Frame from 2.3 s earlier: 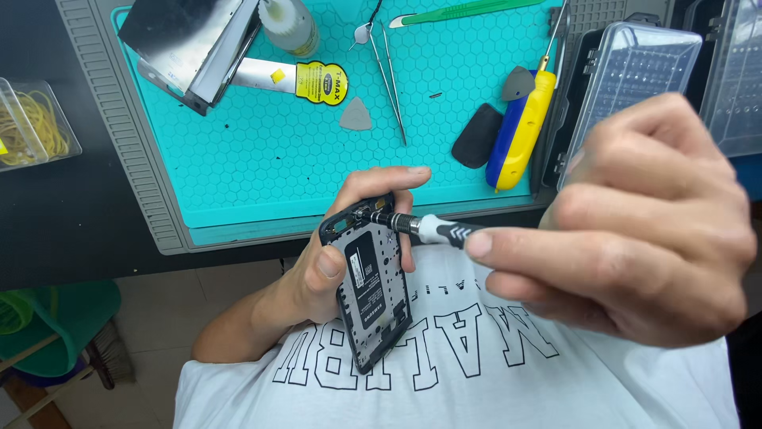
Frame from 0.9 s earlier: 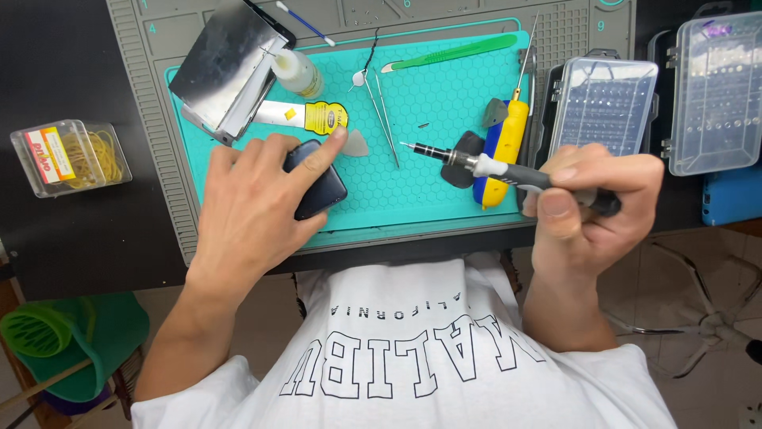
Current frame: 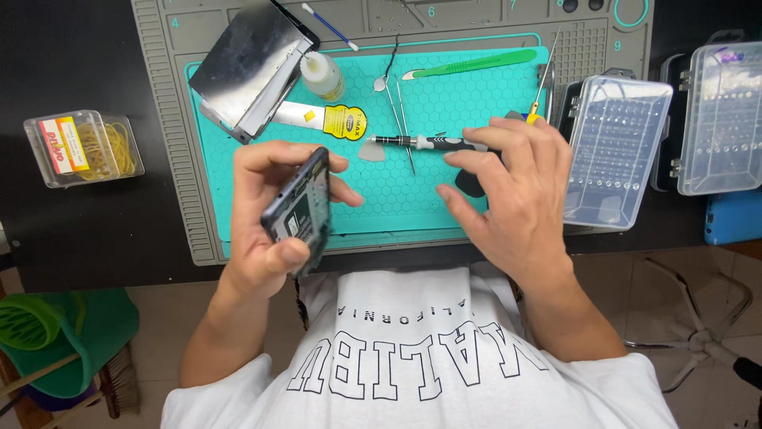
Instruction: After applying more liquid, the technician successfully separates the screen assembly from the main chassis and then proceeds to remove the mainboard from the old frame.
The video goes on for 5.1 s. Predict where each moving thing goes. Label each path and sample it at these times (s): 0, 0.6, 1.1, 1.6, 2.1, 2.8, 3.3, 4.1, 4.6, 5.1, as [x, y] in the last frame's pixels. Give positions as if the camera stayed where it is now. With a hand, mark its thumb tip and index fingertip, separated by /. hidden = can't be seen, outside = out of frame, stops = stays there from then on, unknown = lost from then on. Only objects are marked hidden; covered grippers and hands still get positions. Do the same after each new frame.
dark blue phone chassis: [299, 211] [369, 209] [379, 197] [384, 215] [381, 277] [387, 256] [387, 246] [378, 222] [383, 210] [388, 198]
left hand: [298, 248]/[303, 161] [248, 189]/[332, 141] [209, 175]/[309, 86] [283, 201]/[333, 154] [300, 252]/[333, 224] [322, 247]/[340, 201] [336, 246]/[338, 191] [356, 264]/[326, 158] [347, 265]/[347, 170] [337, 271]/[355, 180]
right hand: [441, 179]/[452, 159] [391, 264]/[373, 181] [409, 220]/[374, 180] [422, 236]/[378, 209] [410, 279]/[380, 265] [413, 255]/[385, 234] [410, 239]/[385, 227] [402, 212]/[379, 209] [404, 210]/[382, 192] [403, 237]/[383, 194]

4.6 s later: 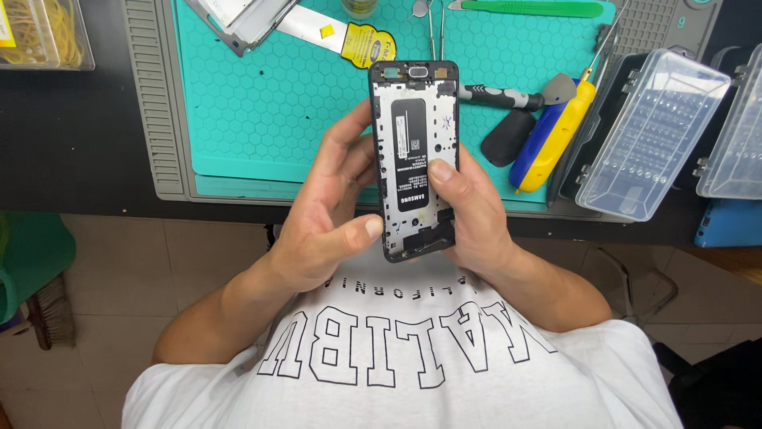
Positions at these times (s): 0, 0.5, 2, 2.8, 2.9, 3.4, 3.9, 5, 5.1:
dark blue phone chassis: [414, 160] [431, 145] [378, 144] [365, 154] [360, 158] [360, 160] [356, 163] stops
left hand: [378, 219]/[378, 103] [368, 225]/[390, 116] [374, 245]/[304, 123] [358, 248]/[279, 137] [362, 253]/[280, 150] [353, 243]/[283, 142] [340, 253]/[273, 160] [351, 256]/[250, 159] [348, 257]/[253, 158]
right hand: [435, 164]/[405, 140] [446, 194]/[414, 141] [447, 194]/[383, 245] [442, 189]/[370, 256] [442, 191]/[368, 257] [439, 202]/[369, 276] [447, 208]/[363, 293] [441, 212]/[360, 274] [439, 216]/[357, 272]

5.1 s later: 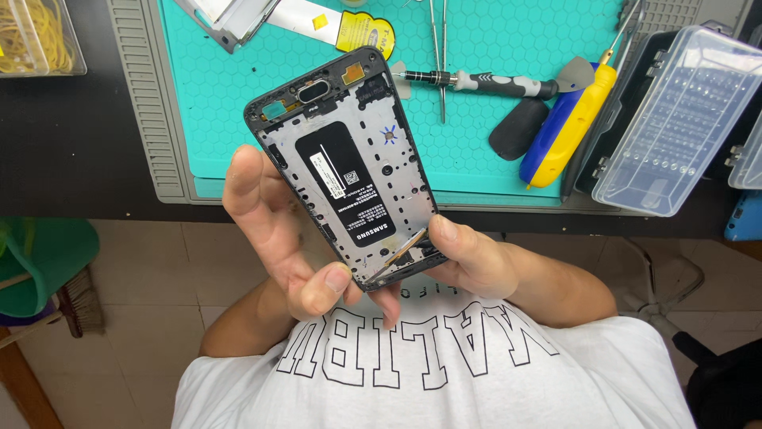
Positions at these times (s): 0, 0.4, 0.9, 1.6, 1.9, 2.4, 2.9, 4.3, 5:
dark blue phone chassis: [346, 169] [346, 167] [362, 164] [289, 156] [286, 157] [315, 145] [353, 137] [370, 149] [332, 132]
dark gray metal pry pick: [576, 74] [576, 74] [576, 74] hidden hidden hidden hidden hidden [421, 126]
left hand: [344, 262]/[240, 161] [338, 256]/[239, 151] [320, 174]/[292, 106] [271, 157]/[239, 145] [239, 151]/[238, 141] [286, 138]/[282, 137] [326, 133]/[323, 122] [352, 153]/[335, 140] [391, 127]/[374, 113]
right hand: [437, 222]/[353, 278] [438, 228]/[356, 277] [414, 193]/[414, 167] [390, 84]/[429, 48] [473, 47]/outside [554, 43]/[579, 34] [550, 68]/[594, 9] [564, 47]/[612, 52] [440, 128]/[444, 114]

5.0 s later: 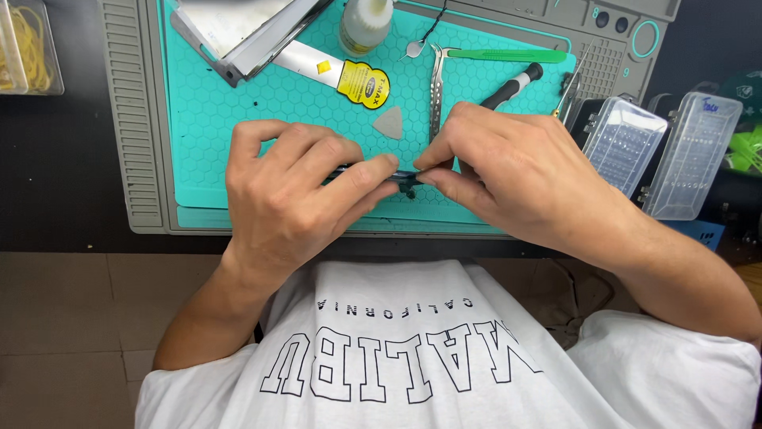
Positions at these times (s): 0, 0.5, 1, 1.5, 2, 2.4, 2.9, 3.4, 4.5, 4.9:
dark blue phone chassis: [341, 174] [341, 177] [342, 176] [343, 175] [395, 176] [402, 183] [371, 190] [359, 206] [352, 221] [351, 218]
dark gray metal pry pick: [421, 173] [421, 172] [422, 169] [419, 173] [439, 178] [446, 190] [424, 203] [408, 205] [400, 240] [397, 227]
left hand: [405, 175]/[386, 161] [401, 172]/[383, 160] [399, 172]/[382, 160] [398, 171]/[382, 161] [397, 172]/[383, 161] [398, 181]/[386, 169] [359, 182]/[345, 166] [381, 186]/[385, 171] [342, 221]/[369, 223] [358, 220]/[373, 211]
right hand: [433, 174]/[437, 162] [434, 171]/[436, 162] [430, 171]/[439, 166] [423, 175]/[437, 171] [447, 174]/[448, 175] [449, 186]/[449, 189] [422, 202]/[432, 205] [400, 207]/[417, 209] [417, 247]/[411, 252] [408, 227]/[410, 238]

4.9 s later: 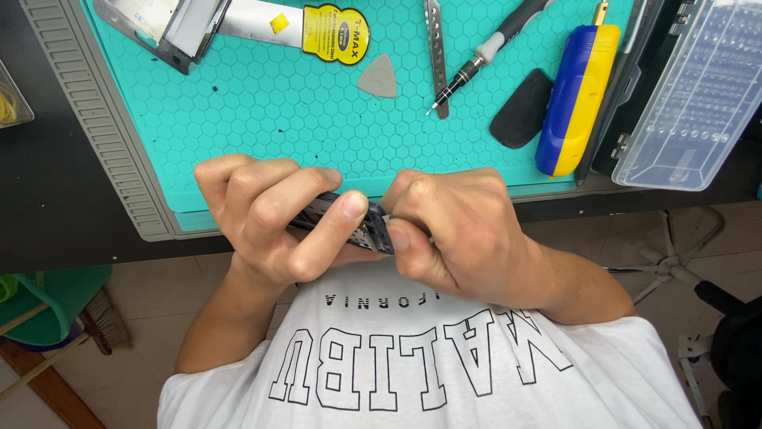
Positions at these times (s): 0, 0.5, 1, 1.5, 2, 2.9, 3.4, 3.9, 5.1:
dark blue phone chassis: [327, 218] [344, 208] [354, 209] [356, 215] [360, 219] [368, 212] [365, 208] [362, 210] [364, 232]
dark gray metal pry pick: [388, 219] [396, 199] [407, 212] [401, 223] [397, 225] [409, 213] [411, 218] [407, 215] [435, 197]
left hand: [339, 218]/[352, 206] [396, 220]/[360, 169] [414, 223]/[360, 163] [403, 244]/[355, 175] [382, 245]/[354, 184] [401, 229]/[373, 176] [397, 244]/[372, 167] [402, 245]/[368, 167] [386, 214]/[340, 160]
right hand: [397, 221]/[410, 228] [404, 202]/[417, 209] [417, 209]/[424, 220] [412, 220]/[418, 231] [412, 225]/[412, 230] [413, 215]/[429, 222] [414, 225]/[427, 227] [415, 219]/[422, 224] [425, 208]/[435, 210]

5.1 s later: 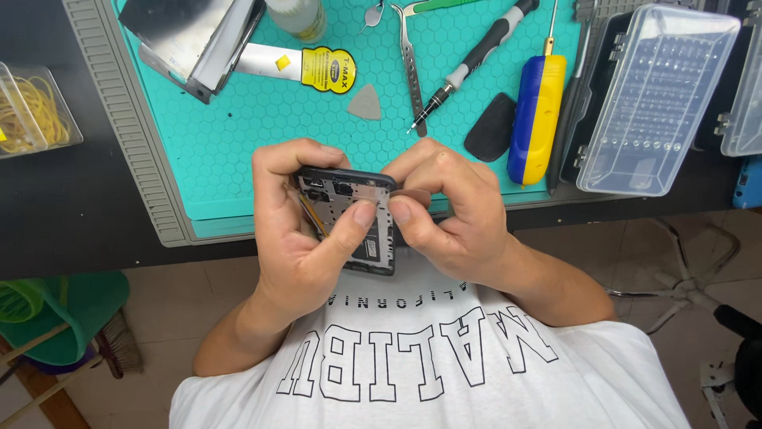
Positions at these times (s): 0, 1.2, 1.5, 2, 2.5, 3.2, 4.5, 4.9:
dark blue phone chassis: [346, 220] [380, 288] [368, 281] [376, 275] [379, 272] [381, 269] [370, 267] [364, 264]
dark gray metal pry pick: [406, 192] [442, 244] [432, 272] [422, 279] [430, 278] [423, 269] [412, 258] [409, 252]
left hand: [364, 205]/[327, 162] [375, 271]/[381, 229] [370, 281]/[363, 221] [388, 277]/[362, 225] [392, 275]/[363, 225] [387, 273]/[366, 225] [387, 260]/[345, 229] [384, 254]/[342, 222]
right hand: [396, 200]/[408, 204] [433, 257]/[448, 258] [428, 282]/[433, 281] [416, 284]/[431, 288] [426, 281]/[437, 285] [420, 273]/[427, 277] [418, 263]/[433, 269] [414, 254]/[428, 260]

